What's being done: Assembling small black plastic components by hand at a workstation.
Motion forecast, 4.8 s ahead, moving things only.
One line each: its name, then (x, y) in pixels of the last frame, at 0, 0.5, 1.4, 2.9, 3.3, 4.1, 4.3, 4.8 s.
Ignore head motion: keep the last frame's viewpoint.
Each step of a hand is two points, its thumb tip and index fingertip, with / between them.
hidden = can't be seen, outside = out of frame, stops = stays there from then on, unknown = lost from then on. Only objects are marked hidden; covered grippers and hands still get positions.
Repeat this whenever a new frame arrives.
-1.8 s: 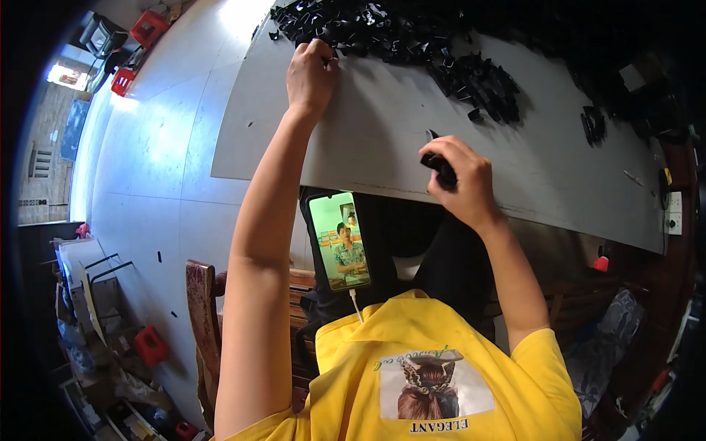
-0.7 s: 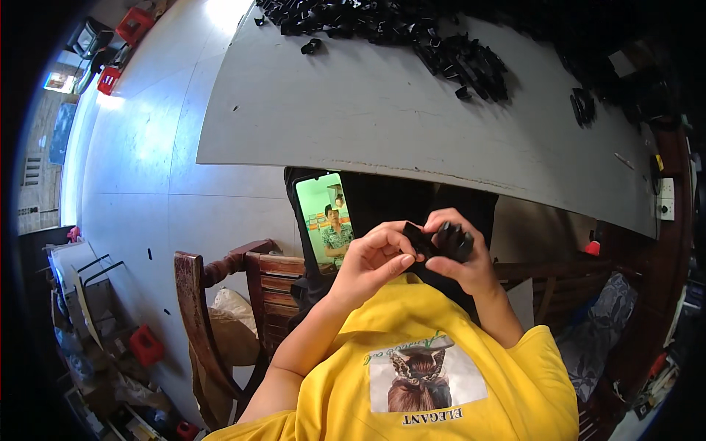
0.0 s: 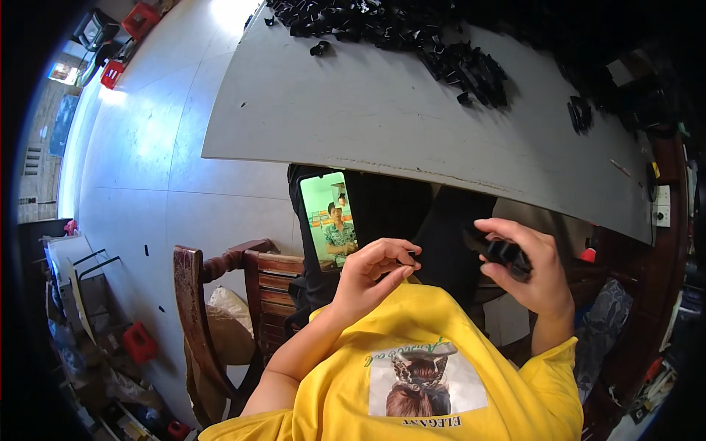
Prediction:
bunch of black plastic clips: (506, 255) (599, 372) (454, 262) hidden hidden hidden hidden hidden
small black plastic cap: (413, 257) (430, 299) (406, 244) hidden hidden hidden hidden hidden
small black plastic cap: hidden hidden hidden (359, 229) (386, 247) (400, 244) (401, 247) (407, 255)
long black plastic clip: hidden hidden hidden hidden (472, 85) (431, 253) (437, 257) (434, 262)
left hand: (407, 268)/(409, 261) (419, 286)/(421, 287) (399, 261)/(397, 251) (359, 241)/(350, 233) (385, 258)/(379, 250) (396, 263)/(393, 251) (395, 265)/(394, 255) (397, 269)/(399, 259)
right hand: (482, 265)/(482, 225) (561, 354)/(549, 329) (459, 268)/(442, 236) (446, 141)/(455, 129) (467, 82)/(474, 81) (435, 263)/(439, 238) (439, 265)/(438, 245) (434, 274)/(429, 254)

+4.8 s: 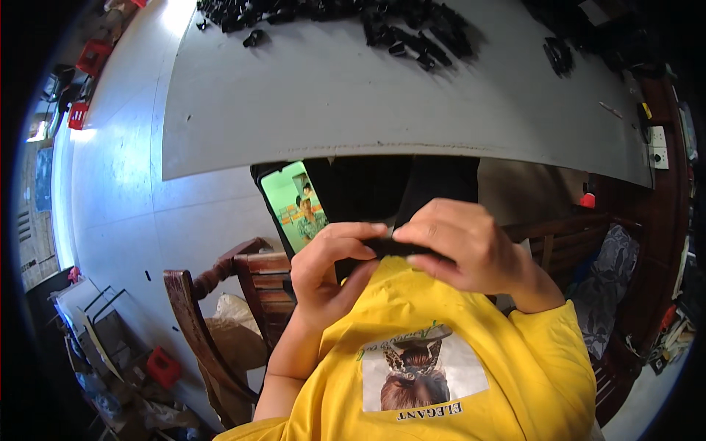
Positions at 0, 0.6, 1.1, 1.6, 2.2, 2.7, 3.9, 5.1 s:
long black plastic clip: (410, 248) (430, 122) (435, 59) (435, 120) (430, 205) (414, 277) (451, 126) (397, 301)
small black plastic cap: hidden hidden (397, 58) (367, 129) (385, 178) hidden hidden hidden
small black plastic cap: hidden hidden hidden (387, 92) (387, 92) (387, 92) (375, 142) hidden
long black plastic clip: hidden hidden hidden (406, 43) (406, 43) (406, 43) (424, 107) hidden
left hand: (371, 261)/(369, 251) (363, 220)/(410, 216) (391, 70)/(391, 58) (359, 143)/(357, 133) (375, 193)/(376, 187) (391, 221)/(454, 229) (374, 158)/(368, 147) (366, 217)/(426, 227)
right hand: (414, 260)/(401, 241) (381, 266)/(385, 261) (452, 57)/(434, 43) (443, 122)/(438, 108) (451, 194)/(418, 166) (422, 272)/(416, 260) (427, 127)/(428, 101) (394, 263)/(388, 259)

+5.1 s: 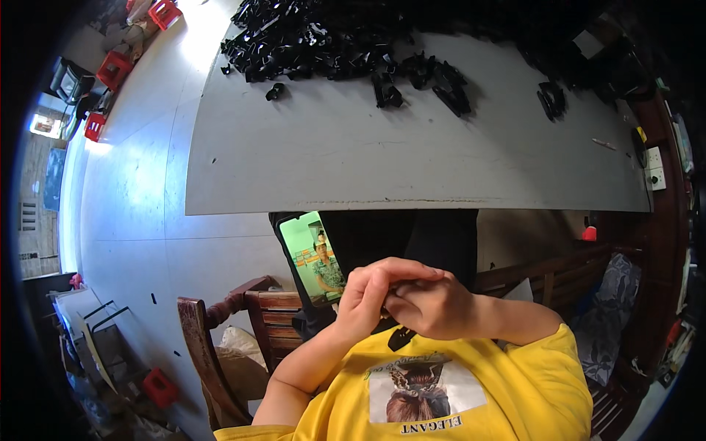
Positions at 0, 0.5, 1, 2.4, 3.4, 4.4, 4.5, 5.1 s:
long black plastic clip: (400, 337) (369, 96) (380, 146) (434, 277) (450, 158) (455, 251) (446, 260) (459, 299)
small black plastic cap: (272, 95) (272, 95) (291, 117) (388, 265) hidden hidden hidden hidden
small black plastic cap: hidden hidden hidden (401, 99) (401, 99) (389, 205) (391, 214) (404, 259)
left hand: (375, 265)/(426, 273) (288, 119)/(286, 107) (279, 122)/(284, 115) (382, 262)/(382, 258) (380, 144)/(390, 133) (389, 221)/(377, 192) (389, 229)/(377, 199) (407, 275)/(403, 252)
right hand: (398, 304)/(393, 300) (372, 108)/(389, 95) (404, 131)/(388, 120) (438, 261)/(418, 234) (456, 161)/(451, 145) (442, 232)/(437, 193) (437, 240)/(430, 201) (444, 278)/(437, 241)

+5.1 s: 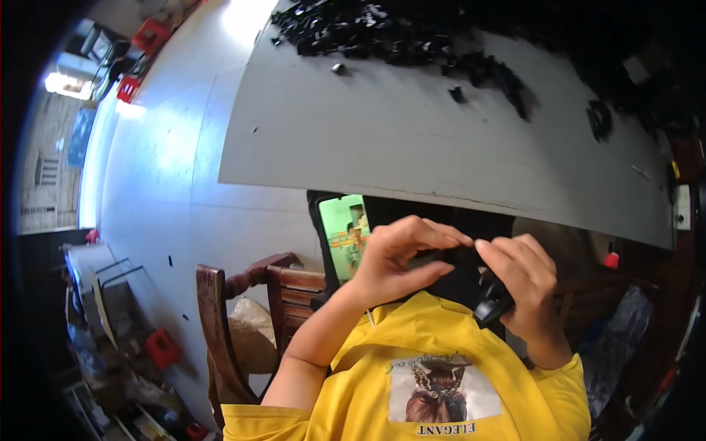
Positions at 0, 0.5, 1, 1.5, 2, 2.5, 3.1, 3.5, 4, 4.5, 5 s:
long black plastic clip: (493, 303) (446, 340) (439, 278) hidden hidden hidden hidden hidden hidden hidden hidden
small black plastic cap: (340, 69) (340, 69) (340, 69) (327, 70) (355, 105) (405, 193) (419, 197) (431, 213) hidden hidden hidden
long black plastic clip: hidden hidden hidden hidden hidden (491, 134) (486, 161) (451, 219) (417, 285) (432, 298) (437, 307)
left hand: (445, 272)/(447, 248) (435, 281)/(461, 320) (421, 230)/(430, 222) (339, 62)/(319, 66) (348, 114)/(360, 97) (403, 198)/(401, 186) (413, 213)/(407, 202) (418, 229)/(415, 217) (417, 231)/(460, 221) (418, 242)/(470, 276) (438, 253)/(477, 286)
right hand: (481, 280)/(482, 242) (447, 318)/(433, 305) (433, 284)/(430, 258) (486, 180)/(486, 173) (482, 97)/(489, 81) (502, 113)/(489, 99) (496, 164)/(498, 160) (464, 215)/(465, 211) (422, 271)/(424, 269) (434, 288)/(435, 281) (441, 301)/(446, 296)

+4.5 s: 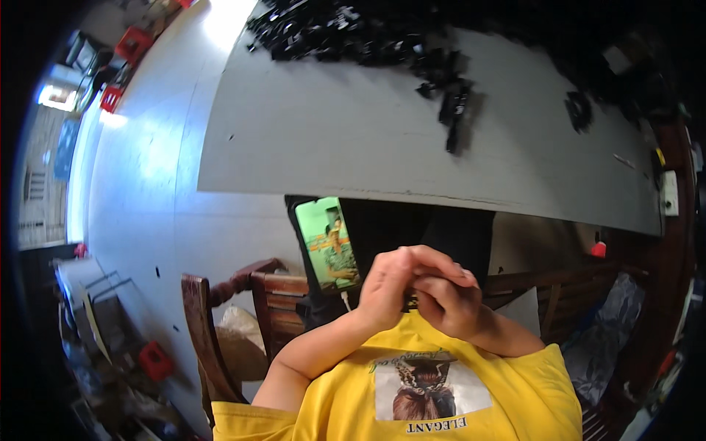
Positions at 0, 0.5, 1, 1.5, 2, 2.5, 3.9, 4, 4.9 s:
long black plastic clip: (410, 298) (417, 306) (439, 268) (451, 170) (466, 188) (463, 244) (420, 336) (424, 302) (430, 127)
small black plastic cap: (426, 90) (426, 90) (426, 90) (412, 90) (408, 101) (435, 208) hidden hidden hidden
long black plastic clip: (453, 136) (453, 136) (453, 136) (440, 142) (464, 165) (451, 213) hidden hidden hidden
left hand: (392, 242)/(448, 274) (414, 252)/(456, 283) (432, 208)/(456, 219) (412, 111)/(402, 109) (404, 107)/(402, 102) (431, 215)/(427, 201) (419, 289)/(439, 314) (440, 245)/(451, 252) (397, 84)/(407, 72)
right hand: (413, 288)/(413, 280) (422, 300)/(426, 295) (422, 277)/(437, 269) (462, 152)/(451, 136) (472, 173)/(471, 160) (436, 218)/(442, 191) (414, 310)/(410, 306) (415, 275)/(403, 264) (442, 131)/(434, 103)

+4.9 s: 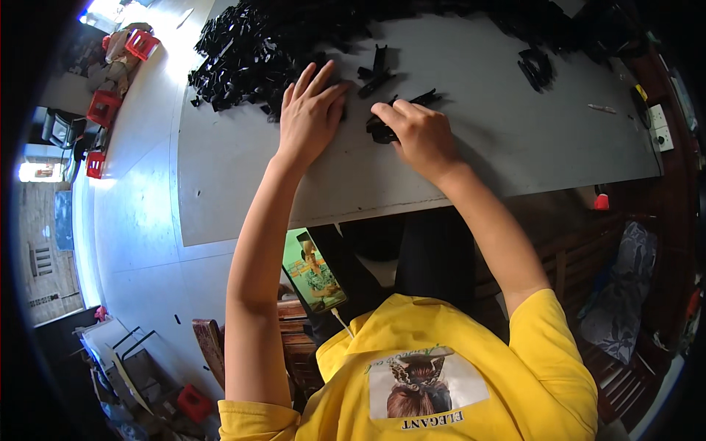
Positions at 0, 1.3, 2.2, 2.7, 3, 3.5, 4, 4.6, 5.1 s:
long black plastic clip: (381, 132) (411, 254) (415, 343) (406, 298) (451, 122) (429, 231) (428, 266) (432, 279) (416, 343)
long black plastic clip: (383, 112) (365, 233) hidden hidden hidden hidden hidden hidden hidden
long black plastic clip: (424, 100) (424, 100) (424, 100) (424, 100) (418, 108) (354, 215) (341, 252) (346, 262) hidden
small black plastic cap: hidden (296, 167) (296, 167) (296, 167) (300, 165) (333, 218) (342, 246) (347, 260) hidden
left hand: (339, 98)/(347, 83) (349, 241)/(345, 237) (370, 297)/(416, 313) (377, 272)/(387, 258) (296, 175)/(300, 162) (332, 229)/(331, 224) (340, 253)/(339, 249) (348, 273)/(344, 267) (358, 308)/(406, 321)
right hand: (395, 133)/(378, 108) (411, 237)/(378, 213) (405, 329)/(395, 316) (405, 296)/(396, 281) (444, 117)/(437, 99) (400, 214)/(388, 194) (394, 252)/(379, 228) (398, 266)/(386, 243) (391, 324)/(383, 313)

